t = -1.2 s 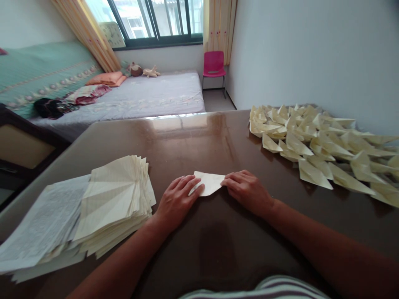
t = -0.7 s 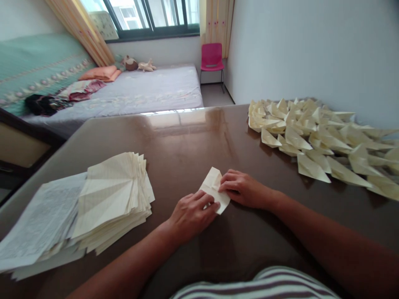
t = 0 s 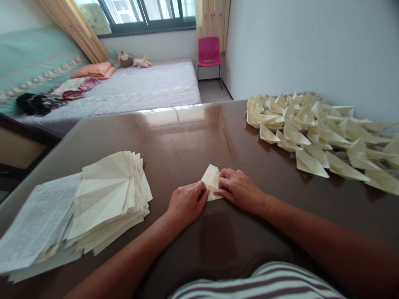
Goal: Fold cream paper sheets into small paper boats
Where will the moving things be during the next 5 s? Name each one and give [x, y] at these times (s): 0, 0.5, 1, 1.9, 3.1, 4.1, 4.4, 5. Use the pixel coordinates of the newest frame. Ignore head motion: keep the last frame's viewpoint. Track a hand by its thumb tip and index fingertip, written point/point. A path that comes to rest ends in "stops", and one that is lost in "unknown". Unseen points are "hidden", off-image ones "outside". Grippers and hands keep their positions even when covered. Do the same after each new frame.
folded cream paper sheet: [211, 182] [211, 182] [213, 180] [214, 181] [212, 182] [205, 176] [204, 176] [208, 177]
left hand: [207, 191]/[203, 196] [208, 191]/[202, 195] [213, 202]/[220, 193] [212, 201]/[215, 190] [206, 198]/[210, 193] [196, 190]/[200, 186] [195, 182]/[188, 162] [197, 181]/[200, 170]
right hand: [214, 192]/[223, 191] [214, 191]/[223, 190] [221, 186]/[222, 188] [231, 204]/[226, 201] [221, 178]/[217, 162] [223, 174]/[215, 164] stops

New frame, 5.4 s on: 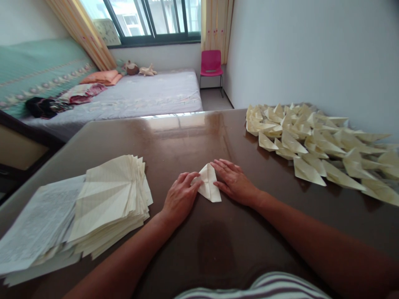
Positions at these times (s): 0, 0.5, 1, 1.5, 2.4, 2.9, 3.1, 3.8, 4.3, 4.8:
folded cream paper sheet: [209, 183] [209, 199] [209, 196] [206, 195] [205, 194] [212, 188] [212, 188] [210, 185] stops
left hand: [199, 187]/[204, 184] [203, 194]/[210, 194] [201, 210]/[204, 195] [196, 207]/[203, 197] [193, 200]/[203, 195] [198, 203]/[205, 193] [204, 204]/[207, 190] [204, 203]/[207, 191] [202, 200]/[206, 194] [200, 196]/[201, 194]
right hand: [216, 181]/[212, 163] [221, 204]/[210, 185] [218, 213]/[211, 193] [212, 212]/[208, 196] [221, 192]/[211, 189] [230, 196]/[218, 188] [229, 191]/[215, 183] [216, 197]/[210, 187] [216, 199]/[212, 189] [216, 195]/[211, 191]

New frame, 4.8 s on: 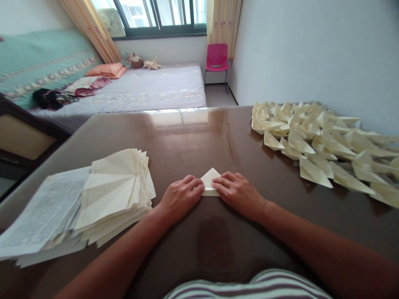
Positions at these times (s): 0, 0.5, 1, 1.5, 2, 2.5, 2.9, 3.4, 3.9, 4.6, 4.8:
left hand: [202, 192]/[203, 190] [200, 181]/[200, 184] [199, 179]/[199, 178] [215, 201]/[218, 189] [214, 199]/[217, 187] [213, 198]/[217, 188] [202, 194]/[205, 185] [206, 193]/[214, 184] stops
right hand: [219, 192]/[213, 188] [223, 181]/[223, 183] [222, 179]/[226, 181] [222, 179]/[225, 180] [222, 180]/[223, 178] [227, 197]/[222, 190] [236, 199]/[231, 196] [232, 192]/[226, 187] [233, 188]/[229, 185] [232, 187]/[230, 188] [229, 184]/[229, 183]

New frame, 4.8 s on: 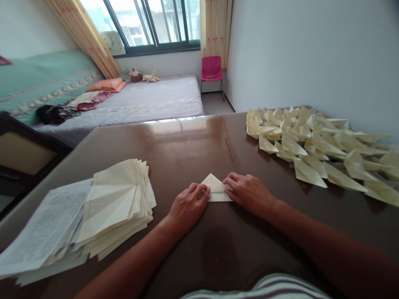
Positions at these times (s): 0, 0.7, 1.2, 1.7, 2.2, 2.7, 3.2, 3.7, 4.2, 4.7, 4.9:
left hand: [208, 199]/[211, 191] [209, 199]/[211, 191] [206, 197]/[210, 186] [197, 188]/[201, 178] [212, 203]/[216, 192] [214, 205]/[219, 192] [214, 206]/[218, 192] [211, 206]/[217, 197] stops
right hand: [228, 189]/[228, 188] [226, 187]/[228, 188] [222, 198]/[210, 192] [218, 199]/[209, 189] [226, 183]/[229, 180] [229, 188]/[232, 184] [230, 189]/[231, 187] [230, 188]/[230, 190] [228, 189]/[227, 186] [230, 189]/[231, 192] [228, 192]/[231, 195]

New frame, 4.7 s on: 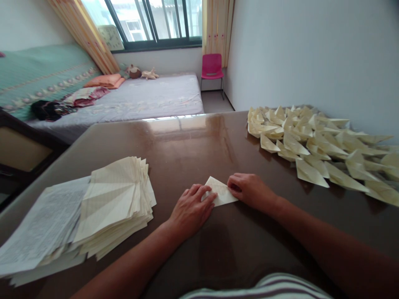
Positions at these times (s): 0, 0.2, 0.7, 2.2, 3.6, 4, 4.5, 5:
left hand: [212, 205]/[218, 196] [212, 205]/[218, 196] [212, 205]/[218, 196] [199, 199]/[195, 192] [199, 201]/[195, 194] [197, 197]/[199, 190] [200, 193]/[205, 189] [206, 205]/[205, 201]
right hand: [231, 188]/[232, 191] [229, 191]/[232, 193] [234, 200]/[230, 199] [232, 197]/[229, 195] [231, 196]/[232, 196] [231, 197]/[232, 197] [230, 197]/[230, 194] [229, 203]/[230, 196]

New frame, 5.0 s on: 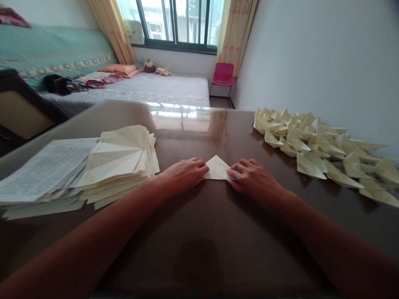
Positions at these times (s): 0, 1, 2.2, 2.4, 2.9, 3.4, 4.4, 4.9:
left hand: [207, 178]/[206, 176] [203, 167]/[207, 167] [203, 170]/[217, 171] [205, 172]/[218, 171] [205, 174]/[209, 172] [207, 177]/[219, 170] [216, 171]/[215, 167] [213, 165]/[217, 156]
right hand: [230, 180]/[231, 176] [231, 168]/[232, 173] [229, 167]/[232, 170] [229, 168]/[227, 164] [238, 177]/[232, 171] [237, 178]/[231, 172] [234, 172]/[233, 174] [236, 168]/[234, 168]

